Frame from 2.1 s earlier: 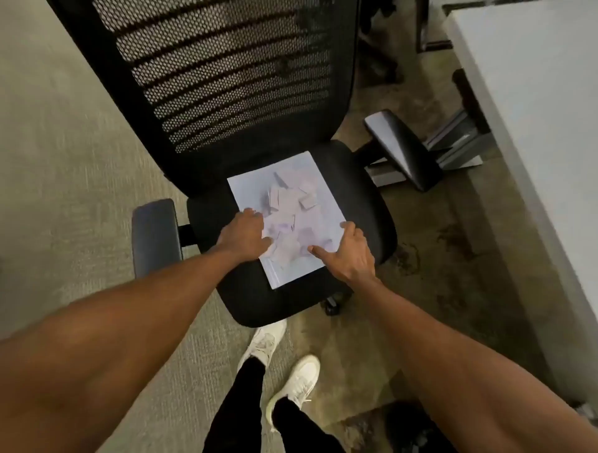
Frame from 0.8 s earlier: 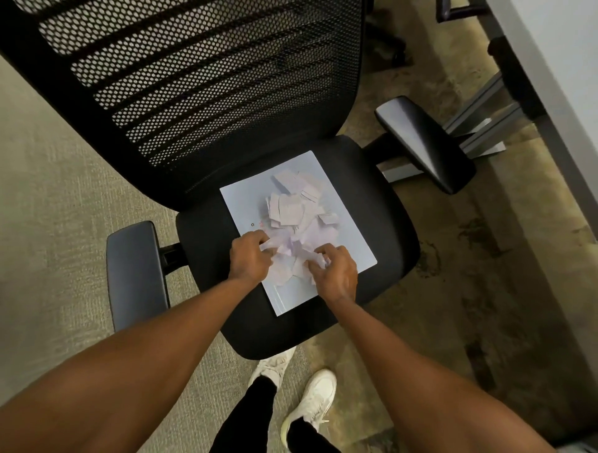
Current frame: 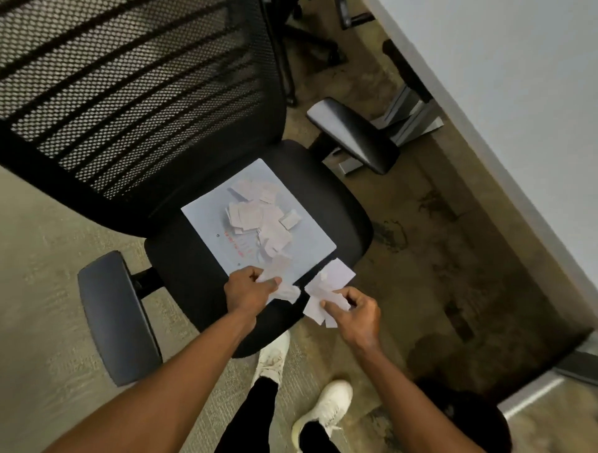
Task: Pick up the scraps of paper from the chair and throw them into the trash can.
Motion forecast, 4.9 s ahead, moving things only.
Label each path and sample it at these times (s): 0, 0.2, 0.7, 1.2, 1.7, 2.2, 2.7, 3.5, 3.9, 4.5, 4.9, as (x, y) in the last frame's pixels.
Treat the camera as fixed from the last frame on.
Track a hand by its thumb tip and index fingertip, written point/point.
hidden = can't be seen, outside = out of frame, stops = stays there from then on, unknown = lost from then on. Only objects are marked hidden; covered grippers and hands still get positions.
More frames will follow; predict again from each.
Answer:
bunch of paper scraps: (279, 281) (328, 301) (444, 414) outside (488, 450) hidden hidden hidden hidden hidden hidden
bunch of paper scraps: (328, 291) (359, 315) (455, 441) outside (479, 448) (457, 424) (457, 424) hidden hidden hidden hidden
bunch of paper scraps: (247, 216) (247, 216) (247, 216) (247, 216) (247, 216) (247, 216) (247, 216) (247, 216) (247, 216) (253, 226) (250, 233)
left hand: (279, 283)/(270, 281) (326, 304)/(317, 302) (438, 409)/(435, 409) (487, 448)/(477, 440) (498, 452)/(481, 421) (480, 451)/(466, 441) (421, 378)/(413, 378) (262, 256)/(253, 239) (253, 240)/(248, 200) (251, 240)/(246, 217) (252, 250)/(245, 236)
right hand: (324, 305)/(329, 304) (359, 329)/(364, 329) outside outside outside outside (431, 390)/(436, 382) (289, 277)/(311, 241) (257, 258)/(281, 208) (264, 251)/(268, 227) (275, 249)/(277, 233)

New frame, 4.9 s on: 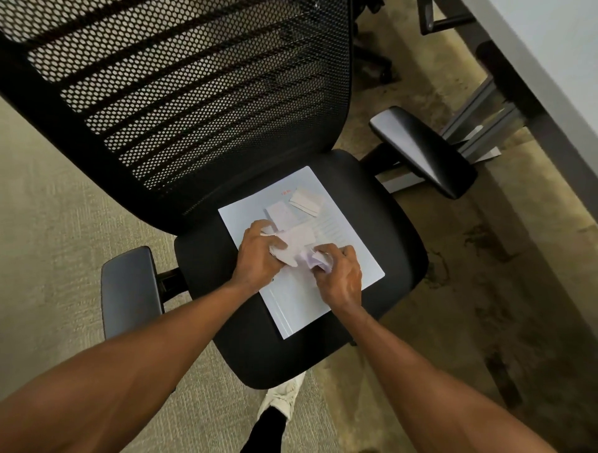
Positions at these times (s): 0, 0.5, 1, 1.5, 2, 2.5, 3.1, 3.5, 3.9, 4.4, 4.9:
bunch of paper scraps: (288, 246) (290, 261) (294, 279) (380, 333) outside outside outside hidden hidden hidden hidden
bunch of paper scraps: (317, 258) (326, 271) (347, 281) (392, 337) outside outside outside outside stops
left hand: (288, 265)/(282, 248) (293, 283)/(280, 270) (304, 292)/(290, 283) (383, 351)/(374, 335) outside outside outside outside outside (431, 356)/(424, 355) (301, 249)/(316, 210)
right hand: (314, 267)/(319, 249) (339, 271)/(343, 257) (364, 288)/(369, 276) (415, 357)/(429, 347) outside outside outside outside outside (438, 371)/(450, 355) (341, 286)/(353, 256)

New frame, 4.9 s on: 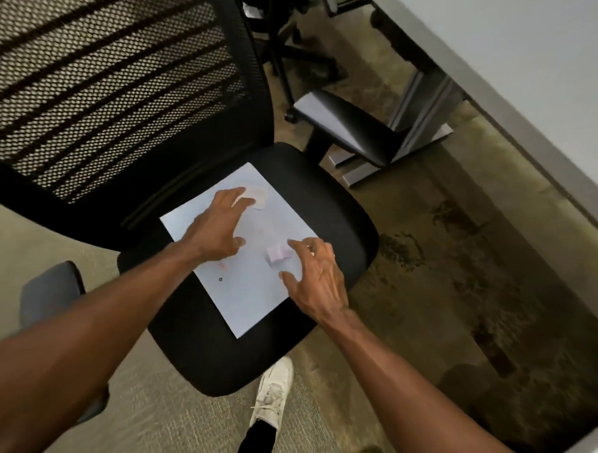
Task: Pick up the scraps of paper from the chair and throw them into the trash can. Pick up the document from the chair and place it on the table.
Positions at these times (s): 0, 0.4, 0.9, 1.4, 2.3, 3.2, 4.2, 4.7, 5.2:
flat paper scraps: (252, 198) (252, 198) (241, 202) (247, 206) (386, 310) outside hidden hidden hidden
small folded paper scrap: (278, 252) (278, 252) (287, 254) (289, 257) (406, 336) outside hidden hidden hidden
left hand: (243, 242)/(251, 200) (210, 229)/(247, 193) (220, 229)/(239, 200) (241, 220)/(253, 190) (384, 313)/(374, 310) outside outside (442, 415)/(430, 419) (312, 289)/(316, 293)
right hand: (283, 271)/(293, 239) (269, 268)/(262, 239) (290, 279)/(284, 262) (287, 279)/(284, 260) (401, 326)/(409, 333) outside outside (471, 421)/(471, 413) (373, 302)/(371, 299)

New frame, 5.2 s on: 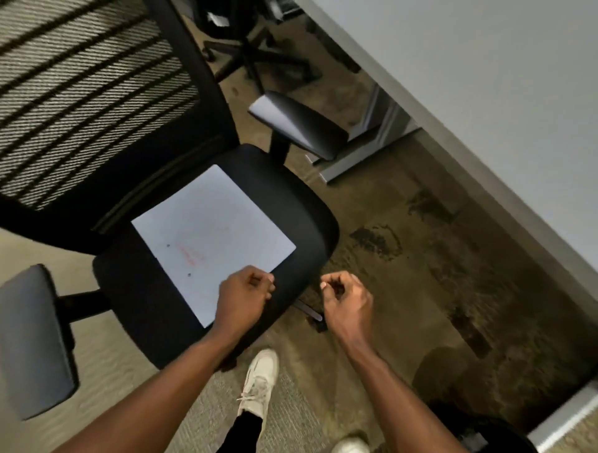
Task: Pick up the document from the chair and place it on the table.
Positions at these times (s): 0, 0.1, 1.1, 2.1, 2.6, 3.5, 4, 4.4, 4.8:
white document with red print: (213, 241) (213, 241) (217, 250) (315, 236) (475, 344) outside outside outside outside
left hand: (269, 277)/(272, 281) (231, 259)/(231, 262) (167, 245)/(162, 245) (234, 165)/(231, 171) (463, 139)/(452, 130) outside outside outside outside
right hand: (326, 286)/(324, 283) (306, 262)/(305, 260) (254, 246)/(271, 239) (413, 249)/(475, 225) outside outside outside outside outside

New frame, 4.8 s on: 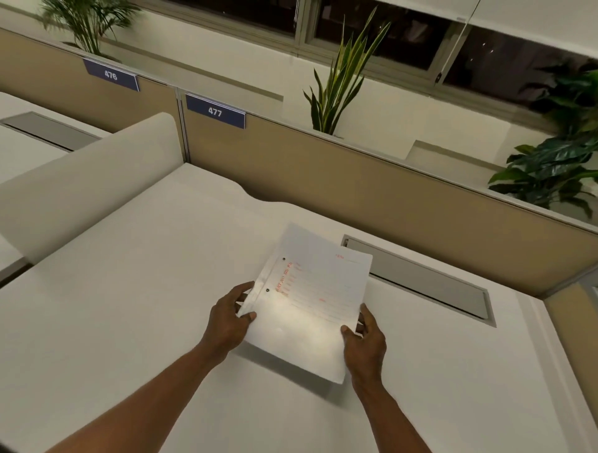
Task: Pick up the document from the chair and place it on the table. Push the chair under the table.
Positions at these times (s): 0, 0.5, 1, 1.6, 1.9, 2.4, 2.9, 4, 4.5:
white document with red print: (305, 298) (298, 252) (294, 242) (298, 241) (298, 241) (289, 243) stops
left hand: (252, 315)/(256, 285) (253, 260)/(255, 239) (251, 248)/(248, 231) (265, 251)/(254, 237) (268, 251)/(255, 233) (259, 266)/(255, 272) (223, 361)/(216, 369) outside unknown
right hand: (342, 330)/(362, 305) (322, 282)/(337, 261) (313, 267)/(324, 255) (313, 270)/(320, 263) (313, 269)/(322, 261) (308, 299)/(308, 286) (289, 360)/(295, 343) outside outside

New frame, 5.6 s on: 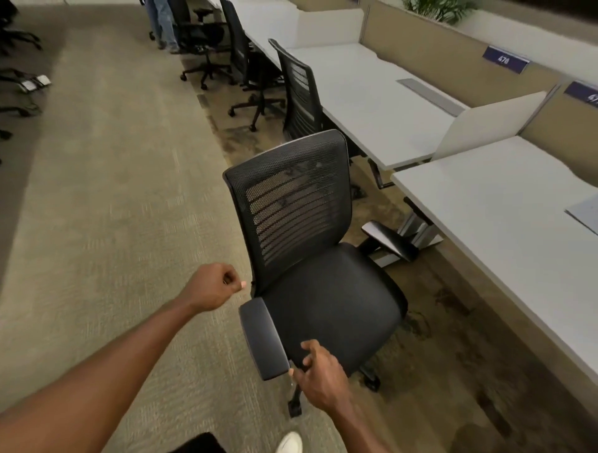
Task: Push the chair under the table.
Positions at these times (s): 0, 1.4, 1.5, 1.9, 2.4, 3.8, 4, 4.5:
black mesh office chair: (308, 262) (318, 281) (314, 281) (313, 288) (325, 304) (417, 351) (428, 352) (453, 359)
left hand: (245, 286)/(239, 287) (244, 190)/(243, 202) (247, 187)/(246, 199) (271, 166)/(268, 166) (275, 174)/(279, 175) (397, 245)/(397, 239) (415, 247)/(414, 243) (461, 252)/(452, 252)
right hand: (290, 369)/(302, 343) (222, 224)/(253, 212) (221, 238)/(248, 221) (221, 280)/(247, 253) (252, 313)/(267, 295) (492, 448)/(500, 437) (509, 442)/(524, 431) outside

